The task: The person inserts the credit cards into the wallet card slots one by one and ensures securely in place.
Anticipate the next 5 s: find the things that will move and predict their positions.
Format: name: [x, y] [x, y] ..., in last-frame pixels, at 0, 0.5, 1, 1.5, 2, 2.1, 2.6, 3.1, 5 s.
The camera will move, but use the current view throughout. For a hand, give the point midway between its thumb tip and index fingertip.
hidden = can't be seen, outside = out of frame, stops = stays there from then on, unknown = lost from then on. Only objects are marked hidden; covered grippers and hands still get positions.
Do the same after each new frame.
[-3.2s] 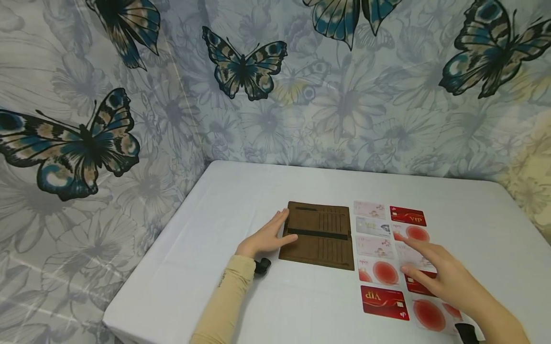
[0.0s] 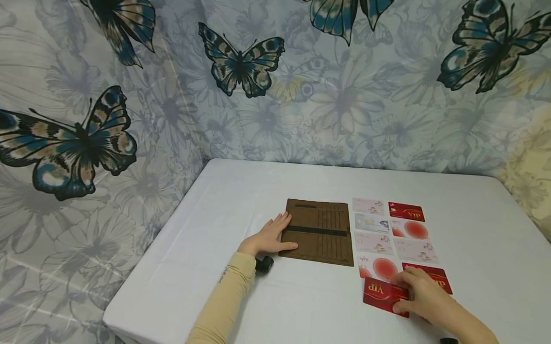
red VIP card: [387, 297] [387, 295] [389, 293] [386, 275] [374, 253] [370, 250] [348, 241] [339, 242] [328, 245]
right hand: [400, 298] [400, 293] [403, 287] [401, 273] [391, 249] [388, 246] [366, 237] [356, 235] [341, 240]

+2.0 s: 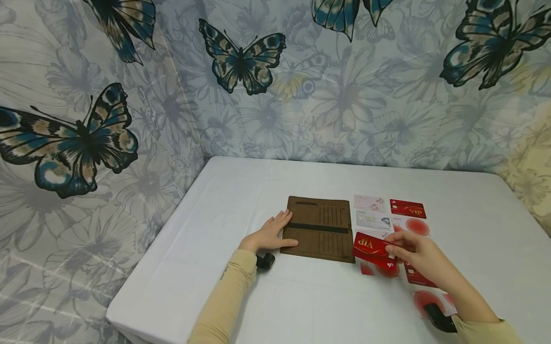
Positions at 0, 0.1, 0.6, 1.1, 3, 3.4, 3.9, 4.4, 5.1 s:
red VIP card: [375, 250] [372, 248] [350, 239] [340, 239] [330, 243] stops
right hand: [392, 246] [390, 244] [368, 234] [357, 232] [343, 238] [338, 237] [333, 237] [338, 241] [341, 253]

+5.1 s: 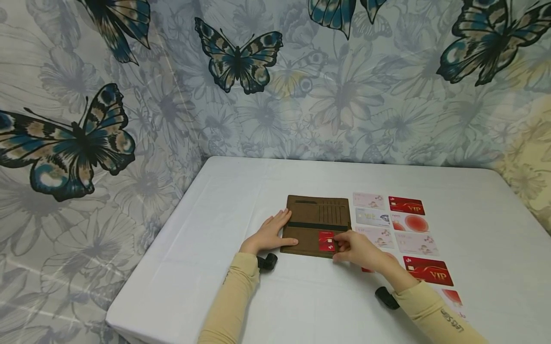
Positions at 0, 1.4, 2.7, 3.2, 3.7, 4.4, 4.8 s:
right hand: [341, 251] [335, 253] [334, 252] [335, 251] [332, 252] [335, 255] [363, 255]

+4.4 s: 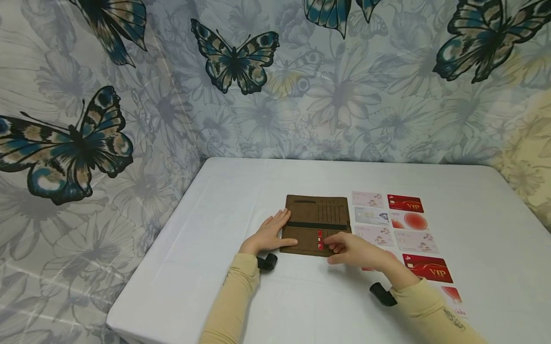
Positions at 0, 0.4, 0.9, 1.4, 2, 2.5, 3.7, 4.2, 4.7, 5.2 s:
white card with red circle: [443, 298] [443, 298] [443, 298] [443, 298] [443, 298] [442, 300] [404, 259] [373, 246] [349, 239] [343, 237]
right hand: [334, 254] [362, 253] [414, 281] [441, 299] [449, 300] [447, 299] [417, 254] [387, 242] [361, 234] [355, 231]

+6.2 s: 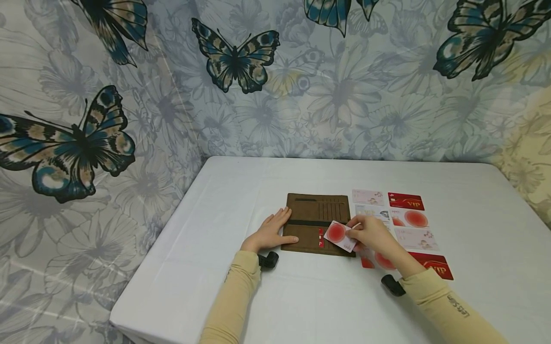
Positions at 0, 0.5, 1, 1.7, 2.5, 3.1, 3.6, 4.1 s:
white card with red circle: [342, 237] [341, 240] [337, 239] [332, 239] [331, 238] [331, 239] stops
right hand: [355, 231] [353, 236] [348, 235] [341, 234] [349, 239] [351, 248] [340, 245] [337, 246]

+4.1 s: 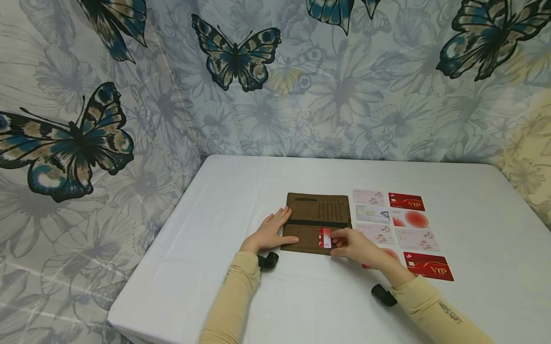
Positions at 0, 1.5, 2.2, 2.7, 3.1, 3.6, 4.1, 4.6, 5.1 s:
right hand: [338, 246] [333, 247] [338, 249] [370, 249] [386, 254] [391, 258] [395, 260] stops

